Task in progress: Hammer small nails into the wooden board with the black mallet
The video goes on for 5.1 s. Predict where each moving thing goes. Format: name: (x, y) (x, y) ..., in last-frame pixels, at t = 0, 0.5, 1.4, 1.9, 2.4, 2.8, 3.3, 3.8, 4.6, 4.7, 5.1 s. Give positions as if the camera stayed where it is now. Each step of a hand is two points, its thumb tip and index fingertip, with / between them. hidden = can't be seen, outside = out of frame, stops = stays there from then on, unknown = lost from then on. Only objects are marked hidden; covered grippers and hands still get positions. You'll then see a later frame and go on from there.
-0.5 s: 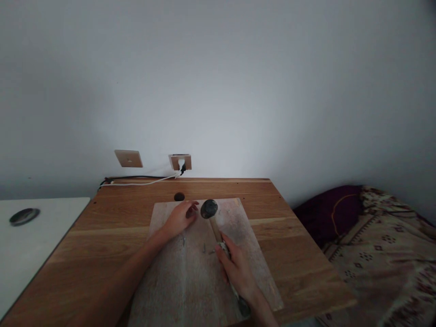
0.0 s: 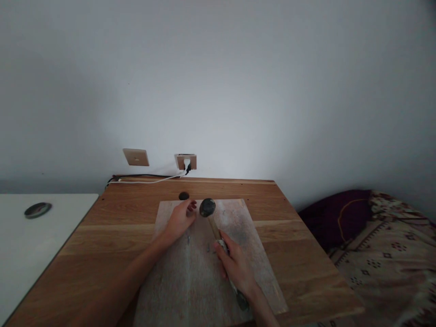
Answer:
black mallet with white handle: (221, 243) (245, 253) (227, 248) (213, 240) (211, 243) (240, 249) (240, 250) (221, 246) (209, 242) stops
small metal nail: hidden hidden hidden hidden hidden hidden hidden (189, 241) (189, 241) (189, 241) (186, 232)
left hand: (194, 214)/(199, 205) (211, 249)/(211, 254) (191, 213)/(196, 214) (192, 214)/(196, 206) (190, 214)/(195, 203) (207, 233)/(210, 223) (202, 227)/(206, 226) (186, 214)/(189, 214) (185, 214)/(189, 208) (182, 216)/(186, 205) (186, 241)/(186, 236)
right hand: (215, 241)/(213, 234) (237, 249)/(234, 246) (222, 248)/(220, 241) (206, 239)/(203, 230) (204, 243)/(203, 233) (232, 248)/(232, 241) (233, 249)/(231, 244) (215, 248)/(212, 240) (203, 242)/(200, 233) (199, 241)/(196, 232) (200, 243)/(198, 235)

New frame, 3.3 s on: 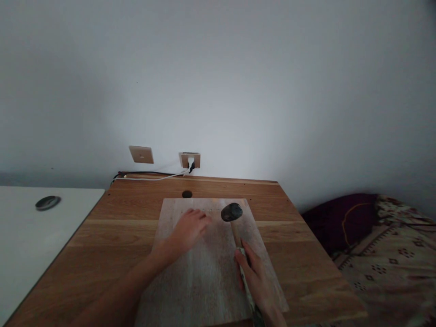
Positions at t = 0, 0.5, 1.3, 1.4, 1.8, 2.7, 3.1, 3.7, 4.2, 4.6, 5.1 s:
pale wooden board: (208, 255) (208, 255) (208, 255) (208, 255) (208, 255) (208, 255) (208, 255) (208, 255) (208, 255) (207, 256) (267, 245)
black mallet with white handle: (241, 249) (223, 244) (212, 239) (208, 238) (209, 240) (216, 245) (211, 244) (198, 240) (224, 261) (199, 236) (199, 236)
small metal nail: hidden (191, 237) (191, 237) (191, 237) (188, 229) (181, 211) (182, 211) (178, 211) hidden hidden hidden
left hand: (205, 225)/(209, 224) (189, 211)/(191, 211) (187, 212)/(192, 206) (185, 213)/(189, 203) (189, 238)/(189, 233) (179, 212)/(183, 211) (180, 214)/(183, 213) (178, 215)/(183, 203) (187, 204)/(189, 198) (161, 253)/(165, 240) (228, 259)/(229, 242)
right hand: (235, 247)/(232, 242) (217, 245)/(214, 238) (205, 239)/(202, 231) (201, 238)/(198, 230) (202, 240)/(200, 233) (210, 246)/(209, 238) (203, 245)/(202, 236) (187, 240)/(188, 233) (221, 258)/(216, 256) (248, 273)/(245, 259) unknown

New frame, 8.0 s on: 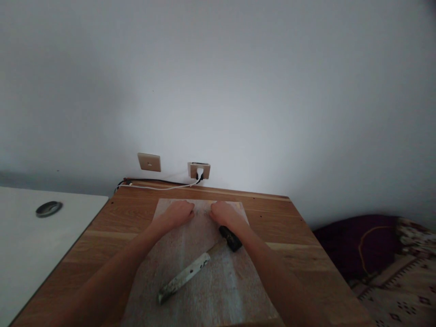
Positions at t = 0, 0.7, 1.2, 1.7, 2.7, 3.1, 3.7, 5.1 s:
pale wooden board: (202, 259) (202, 259) (202, 259) (202, 259) (169, 250) (150, 246) (203, 259) (213, 261)
black mallet with white handle: (206, 257) (206, 257) (206, 257) (206, 257) (206, 257) (206, 257) (206, 257) (260, 273)
bunch of small metal nails: hidden hidden (198, 213) (189, 217) (167, 227) (167, 227) (167, 227) hidden
left hand: (191, 212)/(189, 215) (196, 214)/(195, 214) (199, 201)/(203, 207) (203, 212)/(201, 222) (117, 264)/(124, 255) (77, 271)/(87, 258) (149, 288)/(152, 273) (196, 223)/(194, 222)
right hand: (207, 212)/(210, 211) (202, 211)/(204, 215) (210, 202)/(208, 210) (207, 213)/(202, 207) (215, 280)/(217, 257) (195, 284)/(194, 260) (256, 276)/(255, 262) (257, 278)/(251, 266)

